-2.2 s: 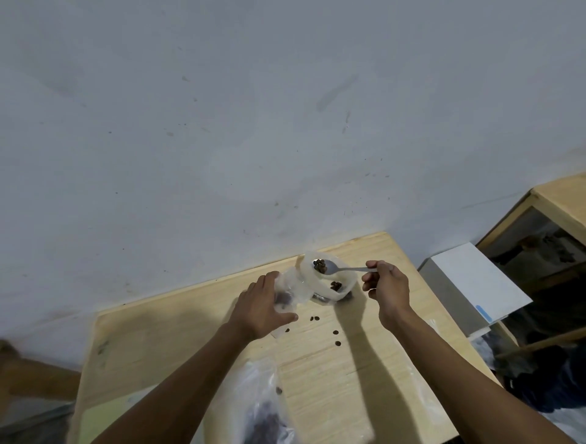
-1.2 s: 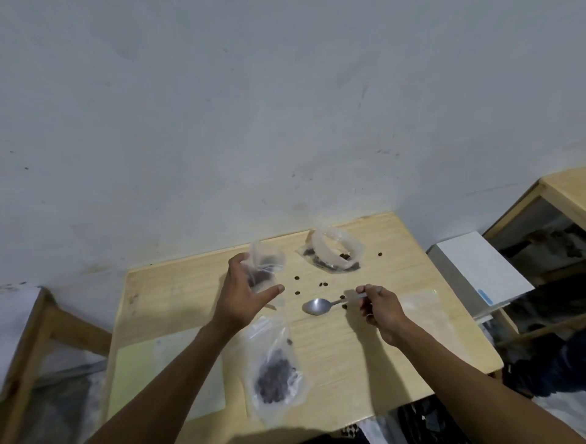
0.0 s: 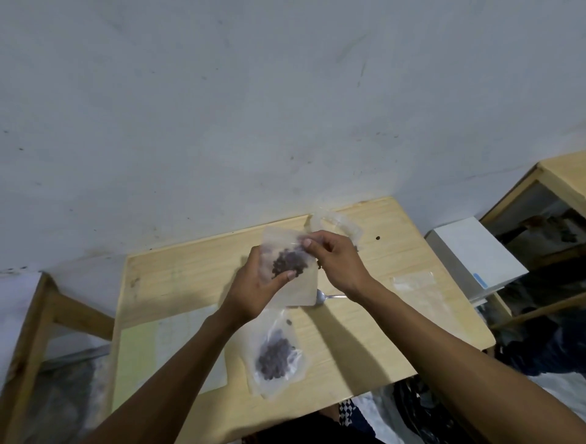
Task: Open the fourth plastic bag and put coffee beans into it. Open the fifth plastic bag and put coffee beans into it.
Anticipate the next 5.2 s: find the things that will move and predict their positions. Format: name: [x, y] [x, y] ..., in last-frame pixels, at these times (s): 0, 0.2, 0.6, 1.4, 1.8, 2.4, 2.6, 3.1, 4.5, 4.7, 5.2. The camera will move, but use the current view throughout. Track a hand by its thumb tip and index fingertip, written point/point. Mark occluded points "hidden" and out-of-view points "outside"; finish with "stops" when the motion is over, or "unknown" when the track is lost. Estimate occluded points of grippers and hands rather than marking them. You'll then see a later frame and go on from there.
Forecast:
small clear zip bag: [289, 265] [288, 263] [281, 269] [270, 272] [261, 271] [248, 270] [248, 272] [242, 279] [262, 349] [289, 343] [289, 343]
small clear zip bag: [427, 302] [427, 302] [427, 302] [427, 302] [427, 302] [427, 302] [427, 302] [427, 302] [427, 302] [427, 302] [443, 305]
left hand: [294, 273]/[275, 248] [274, 256]/[272, 250] [271, 250]/[272, 250] [264, 249]/[263, 251] [253, 250]/[251, 254] [235, 251]/[235, 256] [232, 251]/[233, 257] [222, 256]/[224, 261] [248, 338]/[234, 314] [276, 310]/[273, 290] [408, 312]/[400, 298]
right hand: [306, 241]/[299, 243] [301, 237]/[299, 240] [285, 244]/[285, 243] [273, 252]/[288, 249] [277, 255]/[284, 252] [279, 249]/[284, 252] [277, 244]/[280, 250] [266, 267]/[270, 268] [287, 339]/[289, 327] [333, 312]/[333, 294] [443, 315]/[452, 302]

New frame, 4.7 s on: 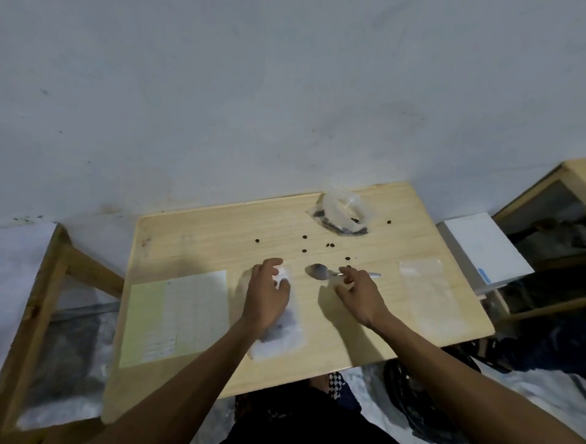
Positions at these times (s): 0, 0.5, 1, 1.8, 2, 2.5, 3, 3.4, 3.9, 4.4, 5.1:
metal spoon: [335, 274] [335, 274] [335, 274] [335, 274] [335, 274] [335, 274] [335, 274] [335, 274] [335, 274] [333, 274] [377, 207]
small clear zip bag: [430, 295] [459, 286] [476, 277] [475, 198] [455, 201] [438, 198] [426, 192] [427, 195] [421, 204] [372, 212] [371, 176]
left hand: [283, 280]/[282, 261] [412, 296]/[405, 282] [417, 276]/[412, 269] [379, 204]/[379, 211] [368, 215]/[370, 222] [356, 221]/[353, 226] [354, 218]/[344, 198] [372, 239]/[342, 190] [352, 231]/[335, 213] [319, 238]/[305, 219] [320, 219]/[316, 198]
right hand: [339, 288]/[339, 271] [446, 302]/[457, 291] [451, 279]/[449, 279] [383, 209]/[379, 214] [379, 220]/[378, 228] [378, 210]/[380, 219] [380, 201]/[383, 208] [378, 207]/[382, 205] [373, 216]/[377, 219] [358, 270]/[354, 271] [403, 211]/[399, 213]

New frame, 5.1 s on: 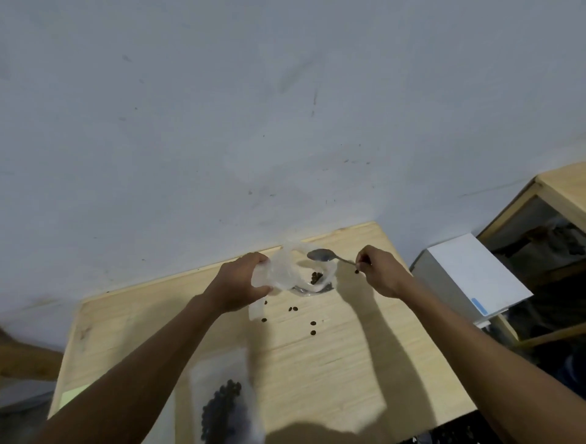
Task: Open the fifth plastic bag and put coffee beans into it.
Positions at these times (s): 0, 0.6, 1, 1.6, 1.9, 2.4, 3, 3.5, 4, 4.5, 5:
metal spoon: [340, 258] [331, 258] [322, 261] [321, 283] [322, 272] [328, 270] [316, 281] [330, 267] [319, 264] [322, 251] [321, 274]
small clear zip bag: [272, 279] [296, 293] [296, 323] [287, 312] [287, 322] [291, 325] [298, 314] [275, 297] [272, 290] [269, 290] [294, 312]
left hand: [272, 287]/[266, 262] [294, 309]/[295, 280] [298, 336]/[301, 301] [285, 323]/[290, 289] [282, 335]/[292, 296] [289, 337]/[294, 299] [295, 330]/[299, 288] [282, 310]/[269, 278] [283, 298]/[268, 275] [277, 298]/[262, 277] [292, 330]/[291, 288]
right hand: [364, 264]/[360, 268] [356, 266]/[349, 260] [344, 268]/[335, 264] [344, 272]/[332, 277] [345, 267]/[335, 268] [342, 275]/[332, 273] [332, 281]/[319, 292] [361, 248]/[344, 258] [347, 236]/[331, 253] [355, 234]/[338, 243] [343, 273]/[334, 271]

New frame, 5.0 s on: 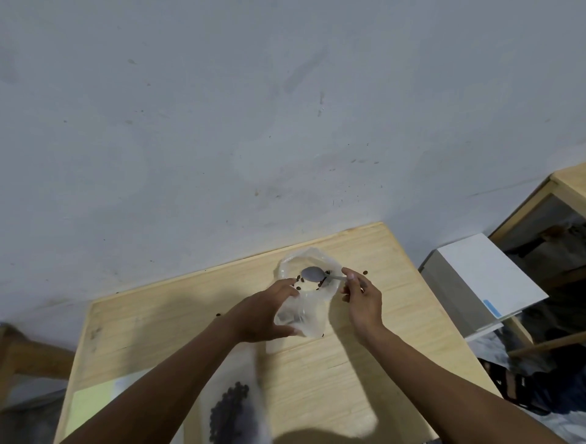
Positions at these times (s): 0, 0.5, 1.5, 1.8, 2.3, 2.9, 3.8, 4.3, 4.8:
metal spoon: [329, 276] [319, 292] [327, 266] [319, 265] [319, 295] [319, 296] [322, 275] [325, 272] [321, 270]
small clear zip bag: [301, 314] [303, 315] [286, 290] [283, 293] [293, 315] [295, 316] [287, 298] [283, 290] [283, 292]
left hand: [300, 332]/[298, 289] [299, 332]/[302, 291] [294, 305]/[279, 278] [290, 310]/[275, 284] [295, 334]/[284, 299] [296, 335]/[288, 290] [290, 315]/[277, 278] [292, 301]/[273, 278] [290, 305]/[273, 282]
right hand: [351, 274]/[342, 272] [335, 287]/[323, 292] [356, 241]/[339, 259] [350, 243]/[335, 260] [345, 275]/[332, 288] [339, 293]/[329, 294] [352, 271]/[337, 276] [362, 258]/[343, 271] [356, 256]/[339, 271]

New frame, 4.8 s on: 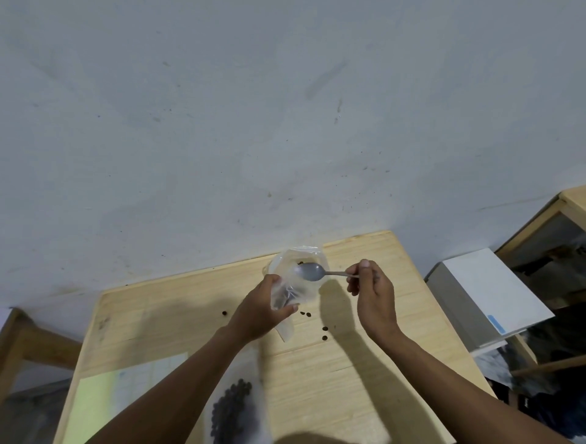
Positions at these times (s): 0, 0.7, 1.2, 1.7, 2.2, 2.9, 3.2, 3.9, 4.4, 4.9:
metal spoon: [330, 273] [321, 281] [328, 274] [334, 276] [325, 277] [316, 272] [318, 266] [318, 270] [325, 272] [332, 279]
small clear zip bag: [290, 293] [293, 307] [299, 299] [291, 296] [298, 289] [298, 303] [295, 300] [294, 306] [289, 296] [293, 296]
left hand: [297, 306]/[281, 282] [296, 321]/[280, 281] [303, 313]/[287, 274] [297, 309]/[278, 287] [305, 298]/[285, 280] [302, 322]/[289, 284] [298, 316]/[287, 280] [295, 324]/[286, 287] [292, 311]/[278, 283] [300, 304]/[283, 282]
right hand: [365, 261]/[347, 274] [347, 286]/[338, 286] [352, 278]/[341, 278] [368, 268]/[350, 276] [347, 273]/[332, 279] [333, 280]/[329, 276] [338, 271]/[331, 271] [334, 274]/[327, 270] [357, 264]/[340, 271] [367, 256]/[349, 275]

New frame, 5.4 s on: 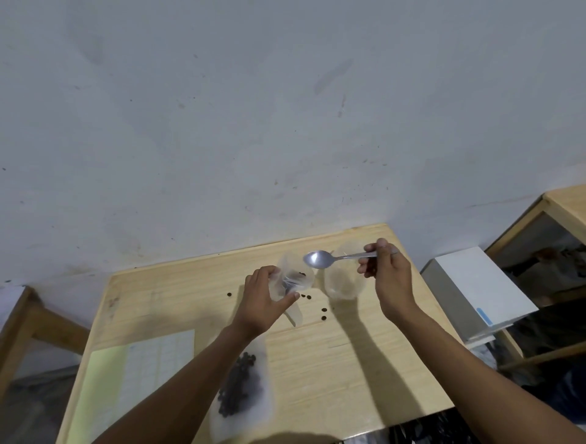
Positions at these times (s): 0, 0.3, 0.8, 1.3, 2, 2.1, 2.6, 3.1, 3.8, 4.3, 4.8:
metal spoon: [341, 257] [363, 305] [358, 332] [351, 334] stops
small clear zip bag: [291, 281] [287, 286] [294, 289] [302, 289] [304, 279] [304, 282] [300, 295] [272, 303] [182, 336] [103, 381] [35, 422]
left hand: [297, 293]/[278, 271] [291, 302]/[269, 280] [299, 306]/[278, 281] [310, 308]/[287, 279] [305, 294]/[291, 273] [302, 295]/[292, 275] [279, 275]/[275, 274] [257, 280]/[257, 280] [167, 304]/[160, 314] [82, 344]/[83, 354] outside/[7, 412]
right hand: [382, 242]/[365, 251] [402, 285]/[384, 299] [388, 305]/[379, 321] [348, 287]/[344, 287] [322, 256]/[309, 256] [324, 254]/[310, 255] [307, 269]/[309, 268] [272, 279]/[274, 278] [215, 295]/[205, 305] [122, 336]/[120, 344] [97, 354]/[99, 362]

